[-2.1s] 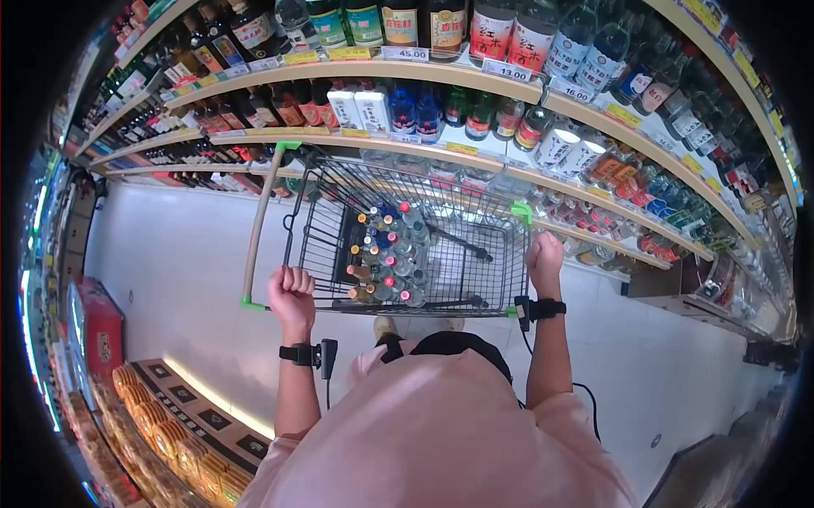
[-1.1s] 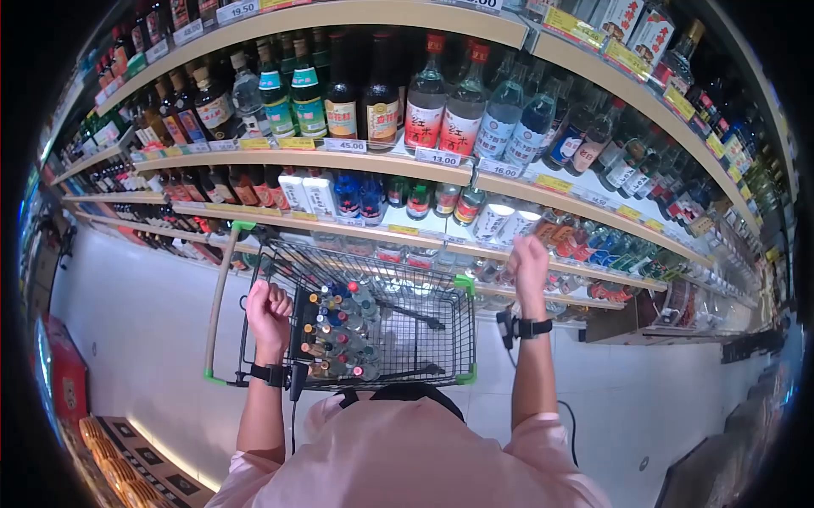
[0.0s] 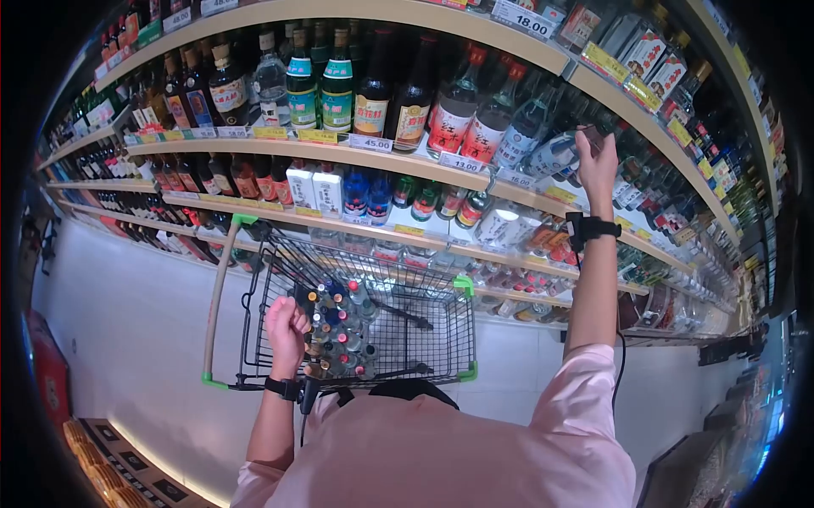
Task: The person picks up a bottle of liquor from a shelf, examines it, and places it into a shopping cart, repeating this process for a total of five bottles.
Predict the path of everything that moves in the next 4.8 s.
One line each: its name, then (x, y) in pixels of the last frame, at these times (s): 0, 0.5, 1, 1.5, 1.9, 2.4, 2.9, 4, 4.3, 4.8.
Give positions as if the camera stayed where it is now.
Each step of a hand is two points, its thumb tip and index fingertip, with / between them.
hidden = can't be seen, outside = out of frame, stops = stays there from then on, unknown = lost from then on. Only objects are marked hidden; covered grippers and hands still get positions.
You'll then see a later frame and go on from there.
clear liquor bottle with pale blue label: (556, 154) (513, 224) (459, 266) (448, 259) (457, 264) (455, 263) (450, 256) (472, 320) (447, 353) (410, 343)
left hand: (288, 298)/(290, 313) (385, 279)/(389, 262) (426, 314)/(430, 281) (440, 320)/(422, 284) (403, 285)/(443, 292) (412, 279)/(446, 284) (416, 268)/(452, 279) (477, 352)/(469, 314) (447, 381)/(439, 346) (341, 364)/(336, 349)
right hand: (580, 134)/(588, 130) (565, 173)/(567, 170) (500, 208)/(487, 202) (482, 232)/(476, 212) (501, 227)/(482, 213) (467, 234)/(481, 207) (487, 238)/(489, 210) (492, 339)/(495, 313) (472, 351)/(476, 338) (420, 339)/(433, 331)

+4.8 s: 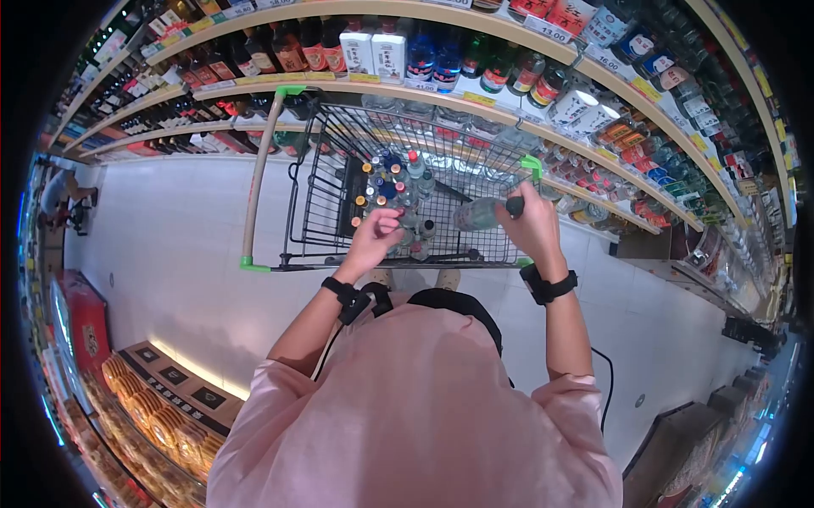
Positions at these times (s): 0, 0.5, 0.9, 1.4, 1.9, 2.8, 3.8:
clear liquor bottle with pale blue label: (483, 213) (464, 204) (441, 209) (428, 206) (425, 205) (423, 226) (423, 226)
left hand: (402, 234)/(398, 217) (335, 245)/(333, 237) (301, 263)/(297, 254) (296, 259)/(293, 251) (282, 255)/(280, 245) (304, 203)/(305, 218) (439, 210)/(438, 210)
right hand: (501, 206)/(516, 199) (471, 200)/(483, 192) (447, 200)/(456, 196) (431, 204)/(438, 199) (426, 204)/(431, 194) (507, 233)/(505, 230) (640, 46)/(651, 40)

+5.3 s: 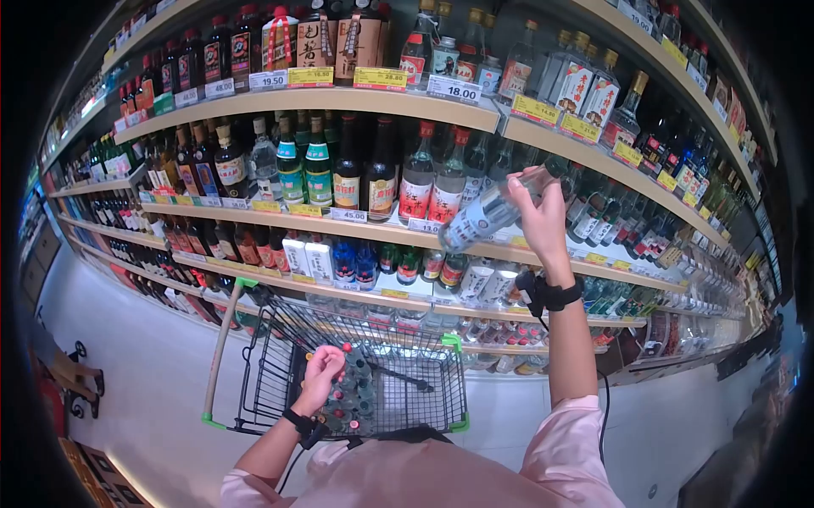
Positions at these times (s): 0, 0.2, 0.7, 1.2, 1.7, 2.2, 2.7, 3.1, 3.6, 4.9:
clear liquor bottle with pale blue label: (488, 213) (450, 256) (442, 273) (413, 283) (403, 295) (427, 278) (420, 319) (419, 370) (426, 392) (377, 373)
left hand: (341, 357)/(342, 355) (359, 327)/(362, 322) (429, 323)/(409, 295) (370, 301)/(418, 306) (385, 318)/(429, 335) (373, 325)/(384, 332) (430, 369)/(405, 321) (413, 404)/(401, 363) (336, 395)/(327, 379) (261, 401)/(258, 398)
right hand: (514, 182)/(525, 174) (489, 199)/(496, 192) (461, 209)/(451, 217) (451, 225)/(433, 223) (419, 240)/(414, 246) (433, 290)/(439, 259) (424, 306)/(427, 294) (422, 361)/(428, 346) (414, 387)/(424, 383) (372, 358)/(375, 350)

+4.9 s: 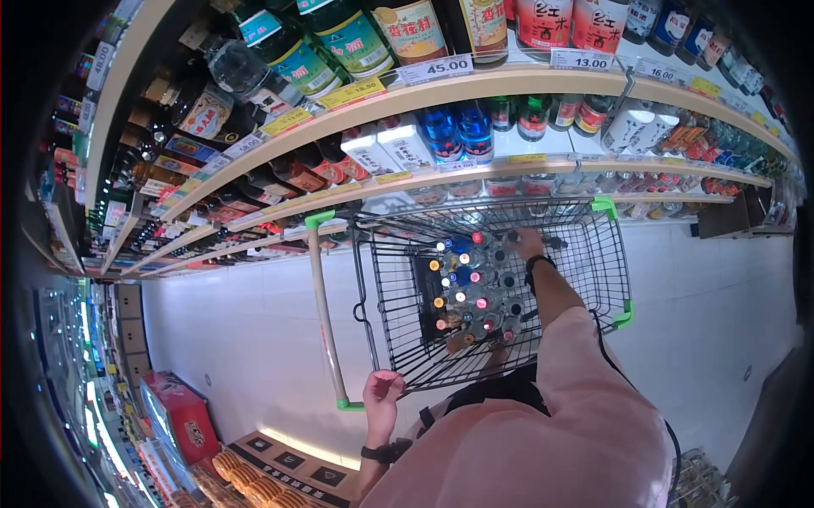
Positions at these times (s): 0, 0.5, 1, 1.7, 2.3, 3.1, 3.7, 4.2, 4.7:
wire shopping cart with green corners: (481, 287) (481, 287) (481, 287) (494, 279) (478, 276) (440, 279) (415, 281) (406, 285) (403, 276)
clear liquor bottle with pale blue label: (507, 244) (497, 244) (471, 233) stops
left hand: (400, 379)/(395, 377) (418, 385)/(413, 380) (467, 383)/(466, 376) (487, 379)/(482, 374) (469, 376)/(473, 373) (416, 377)/(425, 374) (385, 374)/(395, 371) (380, 373)/(384, 364) (398, 354)/(398, 348)
right hand: (508, 243)/(510, 232) (516, 239)/(506, 222) (600, 273)/(594, 270) (622, 298)/(622, 294) (625, 301)/(622, 296) (570, 327)/(577, 309) (546, 348)/(543, 325) (540, 351)/(538, 334) (599, 233)/(590, 234)

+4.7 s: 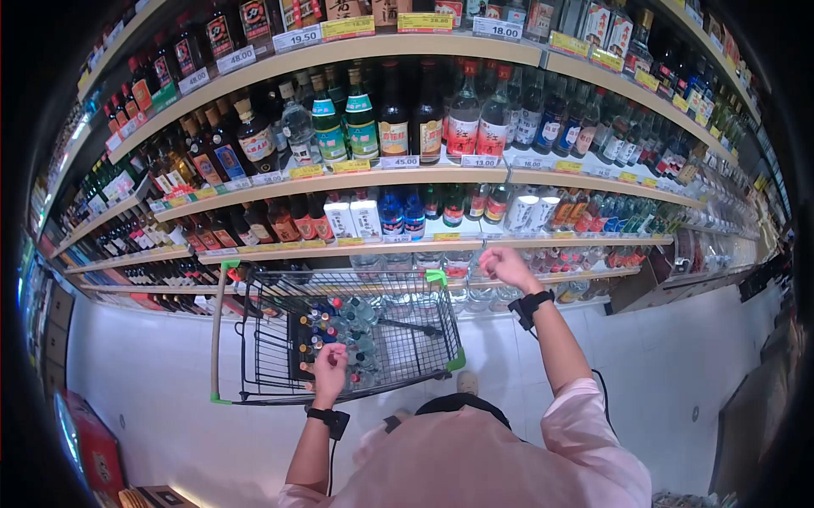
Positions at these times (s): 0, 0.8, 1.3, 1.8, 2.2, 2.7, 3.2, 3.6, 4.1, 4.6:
red-capped rice wine bottle with red and white label: (493, 123) (492, 122) (492, 127) (508, 111) (466, 160) (380, 218) (358, 225) (342, 238) (314, 230) (330, 242)
left hand: (342, 355)/(343, 350) (382, 338)/(370, 331) (399, 335)/(391, 324) (380, 322)/(376, 312) (370, 270)/(363, 253) (359, 275)/(364, 246) (331, 278)/(340, 252) (296, 280)/(343, 262) (276, 290)/(309, 266) (301, 316)/(320, 272)
right hand: (488, 262)/(483, 264) (503, 93)/(513, 83) (491, 96)/(502, 89) (510, 87)/(515, 79) (480, 88)/(472, 91) (375, 138)/(354, 154) (339, 157)/(325, 173) (309, 147)/(296, 157) (256, 157)/(275, 160) (271, 171)/(269, 161)

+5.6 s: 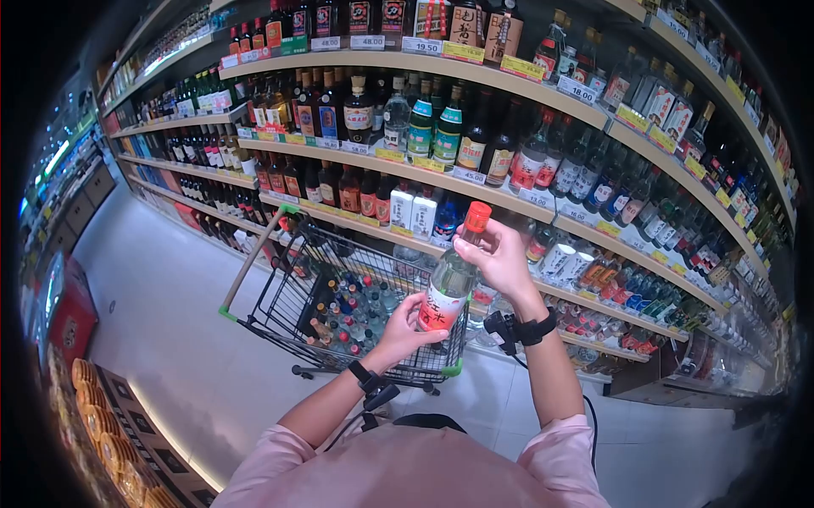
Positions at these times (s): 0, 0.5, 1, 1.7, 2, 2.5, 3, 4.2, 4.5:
red-capped rice wine bottle with red and white label: (452, 279) (439, 291) (379, 261) (369, 257) (395, 268) (398, 300) (392, 306) (384, 304) (384, 304)
left hand: (445, 335)/(429, 295) (437, 343)/(430, 305) (377, 309)/(376, 282) (347, 284)/(349, 271) (311, 287)/(313, 284) (300, 296)/(301, 292) (295, 309)/(296, 305) (280, 306)/(281, 304) (273, 302)/(275, 299)
right hand: (456, 245)/(459, 228) (446, 264)/(445, 244) (381, 220)/(392, 217) (381, 244)/(396, 244) (396, 262)/(411, 263) (398, 299)/(407, 297) (394, 303)/(398, 301) (385, 303)/(389, 301) (385, 304)/(392, 299)

